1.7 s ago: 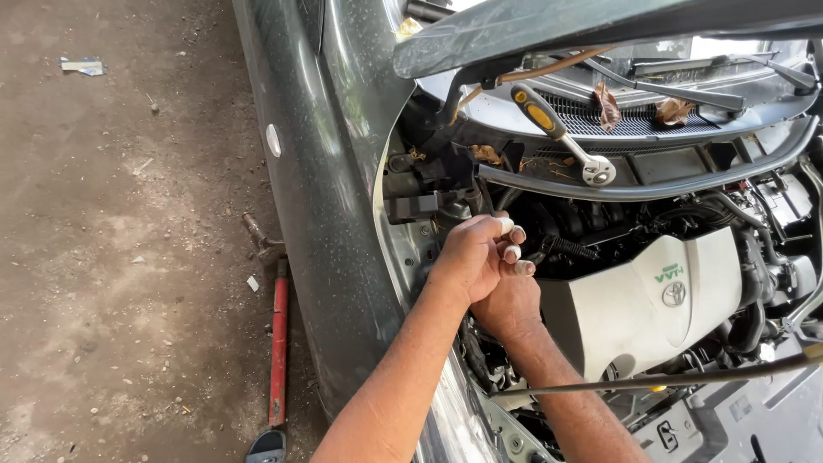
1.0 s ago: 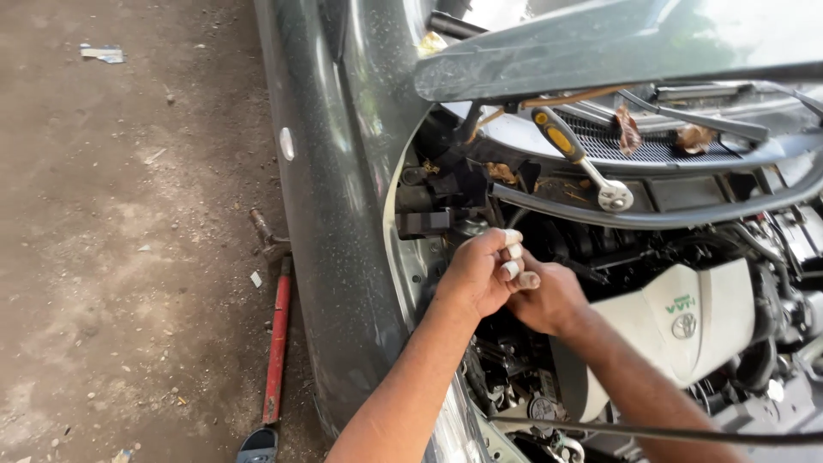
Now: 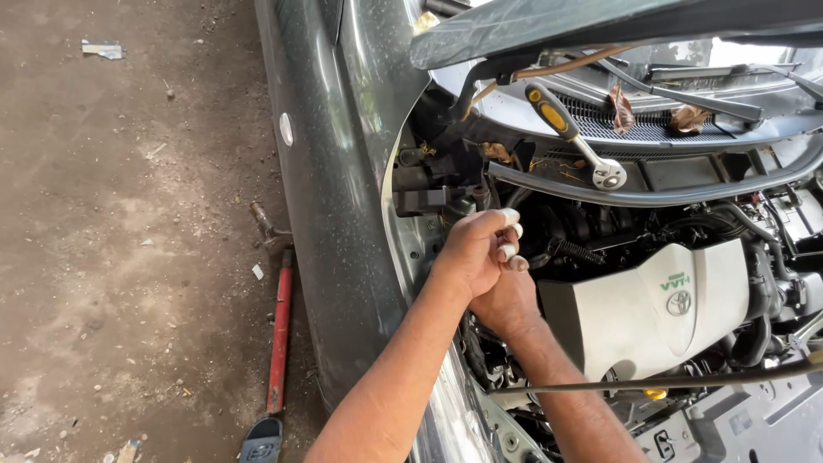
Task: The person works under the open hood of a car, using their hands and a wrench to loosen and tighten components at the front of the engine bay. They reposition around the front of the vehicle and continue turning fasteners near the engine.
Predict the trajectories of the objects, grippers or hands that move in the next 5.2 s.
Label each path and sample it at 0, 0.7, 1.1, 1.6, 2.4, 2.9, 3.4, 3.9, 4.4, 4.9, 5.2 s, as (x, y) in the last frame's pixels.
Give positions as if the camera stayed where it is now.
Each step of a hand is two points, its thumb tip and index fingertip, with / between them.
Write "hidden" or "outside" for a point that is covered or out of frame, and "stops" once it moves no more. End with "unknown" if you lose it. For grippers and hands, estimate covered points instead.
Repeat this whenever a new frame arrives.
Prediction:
dark metal wrench: (498, 223) (508, 219) (530, 215) (499, 214) (494, 213) (503, 214) (515, 203) (501, 210) (492, 216) (522, 202) (511, 212)
left hand: (509, 214)/(510, 223) (506, 213)/(512, 216) (509, 213)/(515, 212) (516, 223)/(518, 214) (499, 205)/(505, 211) (502, 208)/(500, 219) (520, 223)/(517, 229) (517, 220)/(516, 229) (502, 209)/(504, 217) (504, 210)/(497, 222) (524, 227)/(509, 214)
right hand: (463, 283)/(480, 263) (498, 284)/(496, 274) (538, 242)/(529, 210) (491, 265)/(496, 252) (451, 274)/(465, 245) (500, 271)/(495, 235) (530, 225)/(518, 192) (504, 252)/(509, 231) (465, 278)/(470, 264) (539, 233)/(538, 216) (524, 248)/(529, 234)

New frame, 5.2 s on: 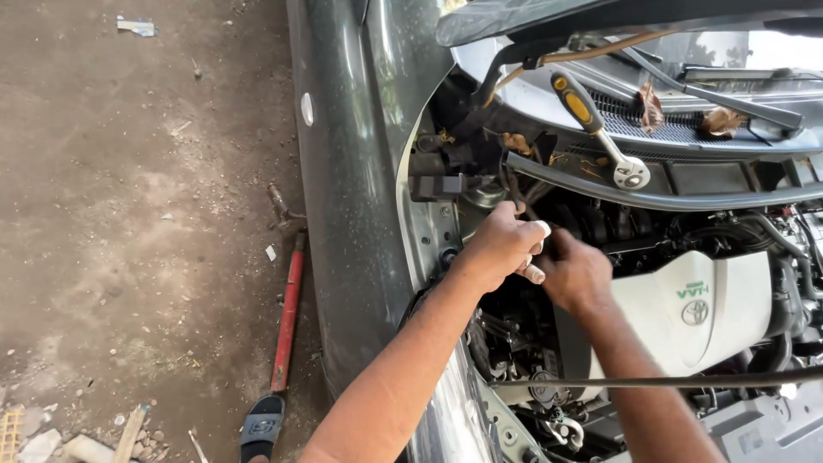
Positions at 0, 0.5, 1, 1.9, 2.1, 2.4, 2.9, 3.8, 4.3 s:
dark metal wrench: (531, 213) (515, 213) (514, 214) (520, 213) (512, 209) (511, 211) (542, 208) (512, 214) (513, 215)
left hand: (544, 228)/(529, 214) (536, 223)/(533, 225) (520, 209)/(528, 216) (531, 220)/(528, 225) (526, 216)/(526, 223) (518, 208)/(523, 215) (516, 214)/(513, 222) (524, 224)/(521, 233) (525, 222)/(522, 231)
right hand: (542, 251)/(548, 237) (495, 270)/(506, 271) (493, 275)/(501, 267) (518, 258)/(520, 236) (487, 276)/(495, 263) (486, 270)/(495, 255) (559, 236)/(557, 211) (493, 266)/(510, 239) (486, 279)/(494, 264)

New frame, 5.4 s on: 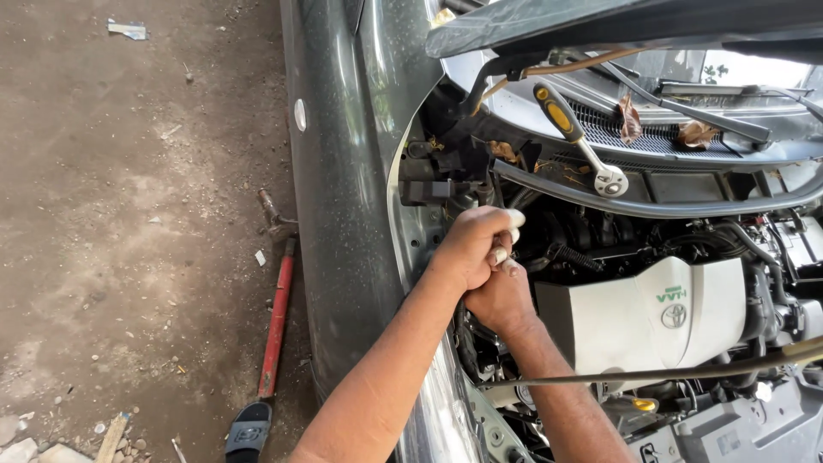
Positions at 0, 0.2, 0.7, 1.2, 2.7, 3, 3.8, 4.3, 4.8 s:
dark metal wrench: (499, 211) (495, 211) (518, 206) (505, 214) (496, 213) (498, 215) (501, 214) (517, 211) (500, 214)
right hand: (466, 281)/(473, 273) (467, 269)/(474, 257) (532, 232)/(521, 195) (502, 258)/(510, 243) (471, 274)/(481, 263) (484, 259)/(490, 242) (491, 268)/(497, 237) (529, 238)/(521, 206) (504, 253)/(507, 225)

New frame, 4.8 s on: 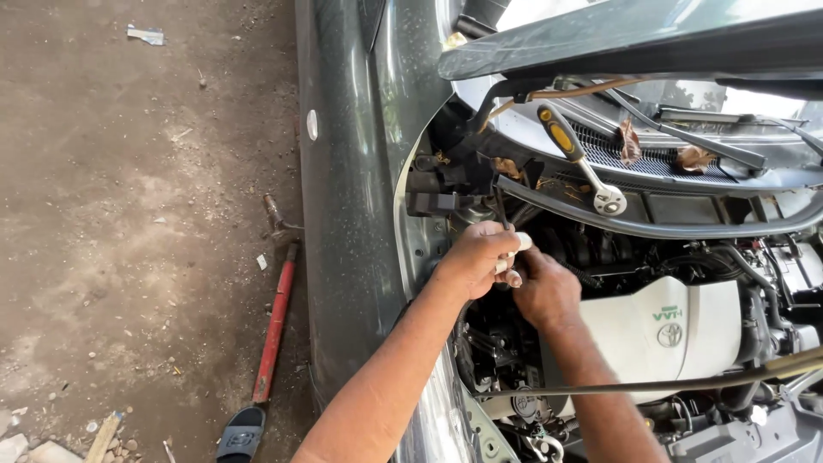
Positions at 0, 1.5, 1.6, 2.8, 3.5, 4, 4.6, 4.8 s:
dark metal wrench: (511, 228) (508, 226) (507, 226) (514, 233) (531, 219) (510, 228) (535, 220) (535, 225)
right hand: (513, 266)/(517, 238) (478, 285)/(489, 288) (482, 287)/(492, 289) (515, 281)/(524, 255) (538, 240)/(534, 211) (512, 271)/(516, 255) (549, 244)/(543, 218) (549, 254)/(547, 226)

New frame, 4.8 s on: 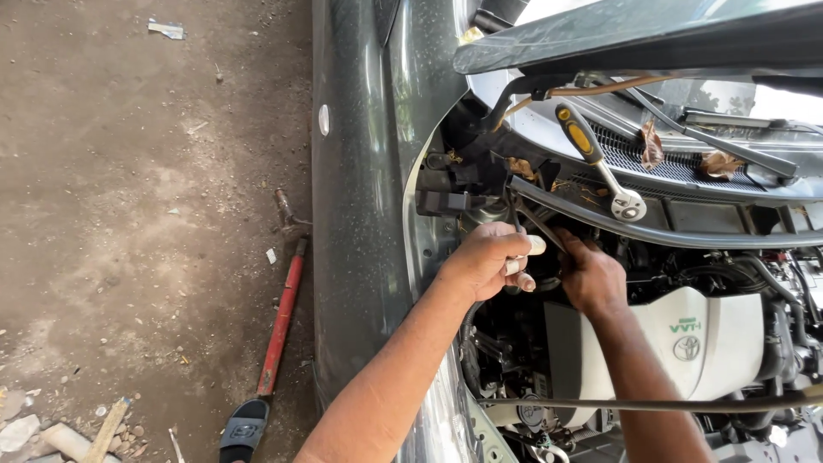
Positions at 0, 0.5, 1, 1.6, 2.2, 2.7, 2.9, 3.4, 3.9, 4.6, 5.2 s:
dark metal wrench: (545, 230) (517, 232) (516, 233) (516, 232) (538, 235) (514, 232) (513, 233) (537, 230) (523, 236) (515, 234) (530, 237)
right hand: (558, 260)/(557, 231) (487, 291)/(497, 278) (480, 290)/(490, 288) (483, 286)/(492, 280) (550, 267)/(552, 239) (474, 299)/(485, 291) (469, 290)/(478, 272) (539, 263)/(538, 233) (520, 279)/(524, 264) (488, 296)/(490, 294) (548, 283)/(547, 245)

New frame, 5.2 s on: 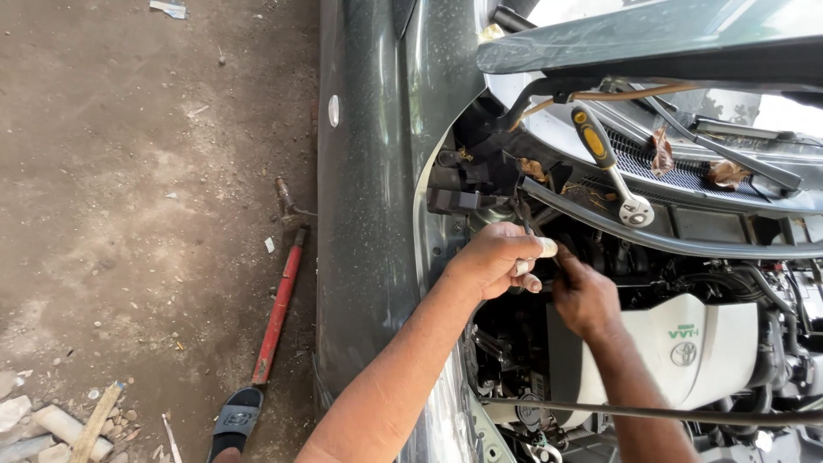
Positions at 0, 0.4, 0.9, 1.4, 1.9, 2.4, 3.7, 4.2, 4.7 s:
dark metal wrench: (538, 233) (528, 231) (522, 229) (526, 231) (540, 232) (526, 233) (517, 223) (541, 217) (553, 227)
left hand: (543, 244)/(548, 251) (535, 242)/(531, 248) (539, 246)/(534, 249) (539, 249)/(536, 252) (540, 247)/(534, 252) (537, 249)/(541, 253) (538, 242)/(529, 246) stops
right hand: (554, 279)/(555, 241) (503, 281)/(515, 273) (489, 296)/(498, 295) (490, 289)/(497, 287) (558, 275)/(554, 232) (516, 281)/(525, 267) (483, 278)/(489, 273) (558, 248)/(544, 214) (570, 260)/(568, 227)

